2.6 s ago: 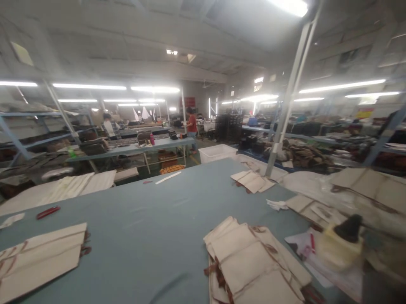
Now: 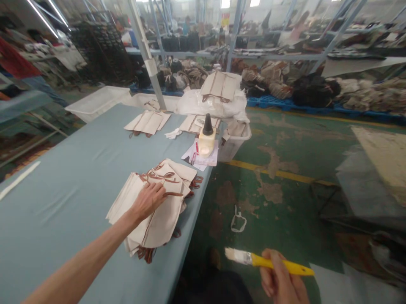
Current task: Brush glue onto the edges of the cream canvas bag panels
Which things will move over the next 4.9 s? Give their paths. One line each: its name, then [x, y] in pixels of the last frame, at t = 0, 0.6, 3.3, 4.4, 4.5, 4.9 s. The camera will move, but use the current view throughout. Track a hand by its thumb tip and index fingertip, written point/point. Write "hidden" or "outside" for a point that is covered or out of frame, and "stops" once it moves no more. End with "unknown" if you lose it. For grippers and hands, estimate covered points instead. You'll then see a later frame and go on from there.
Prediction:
yellow-handled glue brush: [268, 263] [210, 244] hidden outside outside outside
cream canvas bag with brown trim: [155, 211] [84, 287] outside outside outside outside
left hand: [167, 195]/[164, 196] [73, 295]/[80, 289] outside outside outside outside
right hand: [270, 248]/[260, 255] [209, 234]/[209, 241] unknown

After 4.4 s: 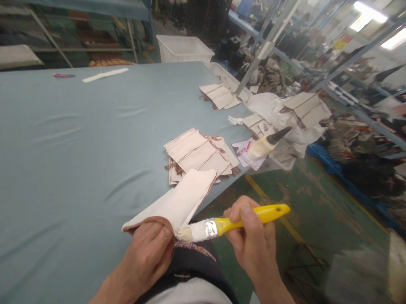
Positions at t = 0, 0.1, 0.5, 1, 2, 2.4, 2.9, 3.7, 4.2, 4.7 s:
yellow-handled glue brush: [232, 224] [228, 220] [228, 218] [232, 199] [214, 212] [219, 228] [206, 202] [200, 201] [243, 202] [214, 200]
cream canvas bag with brown trim: [174, 204] [175, 205] [176, 208] [175, 206] [178, 233] [177, 238] [180, 236] [178, 220] [172, 214] [172, 206]
left hand: [162, 232]/[176, 243] [163, 233]/[179, 243] [164, 234]/[176, 248] [165, 228]/[168, 252] [178, 227]/[180, 228] [183, 224]/[182, 225] [184, 220]/[181, 222] [169, 206]/[174, 209] [176, 199]/[171, 206] [182, 194]/[181, 199]
right hand: [238, 200]/[228, 226] [235, 194]/[227, 219] [232, 189]/[224, 213] [233, 182]/[225, 204] [203, 208]/[197, 219] [209, 221]/[201, 235] [197, 202]/[191, 199] [197, 200]/[191, 197] [245, 196]/[230, 200] [201, 191]/[198, 202]

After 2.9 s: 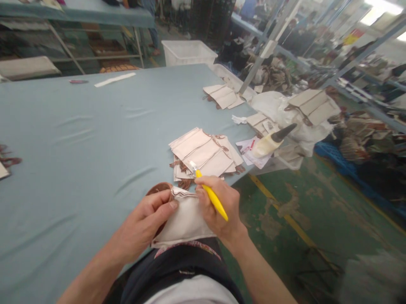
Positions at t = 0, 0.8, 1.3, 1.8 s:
yellow-handled glue brush: [208, 190] [203, 191] [243, 188] [216, 187]
cream canvas bag with brown trim: [184, 220] [182, 209] [176, 202] [177, 194]
left hand: [187, 205]/[185, 210] [174, 195]/[179, 199] [181, 186]/[176, 196] [186, 182]/[185, 189]
right hand: [200, 189]/[194, 187] [200, 190]/[195, 187] [245, 182]/[231, 188] [204, 178]/[201, 188]

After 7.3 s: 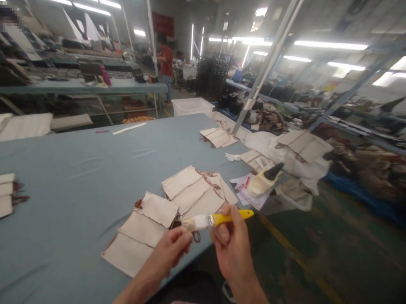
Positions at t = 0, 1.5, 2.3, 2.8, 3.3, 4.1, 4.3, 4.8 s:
yellow-handled glue brush: [218, 220] [242, 273] [251, 252] [272, 236] [289, 232] [282, 243] [286, 244] [284, 240]
right hand: [232, 202]/[223, 217] [249, 254]/[242, 277] [262, 229]/[252, 251] [276, 217]/[269, 236] [304, 211]/[296, 229] [294, 228]/[288, 237] [303, 232]/[290, 240] [303, 224]/[293, 237]

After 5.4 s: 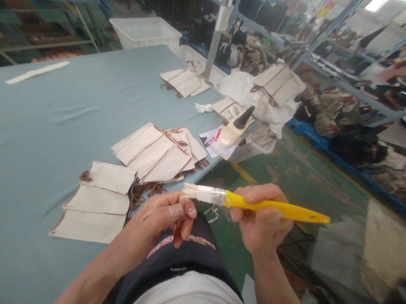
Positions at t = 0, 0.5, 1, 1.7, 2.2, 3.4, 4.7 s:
yellow-handled glue brush: [251, 203] [242, 217] [276, 187] [227, 185] [232, 192] [250, 164] [226, 184]
left hand: [188, 205]/[190, 220] [187, 192]/[182, 218] [167, 189]/[149, 210] [201, 198]/[203, 220] [213, 209]/[207, 225] [190, 193]/[181, 216] [205, 186]/[191, 188]
right hand: [273, 206]/[245, 204] [235, 230]/[224, 217] [312, 183]/[279, 191] [230, 178]/[233, 188] [244, 178]/[235, 185] [255, 158]/[249, 163] [210, 194]/[201, 202]

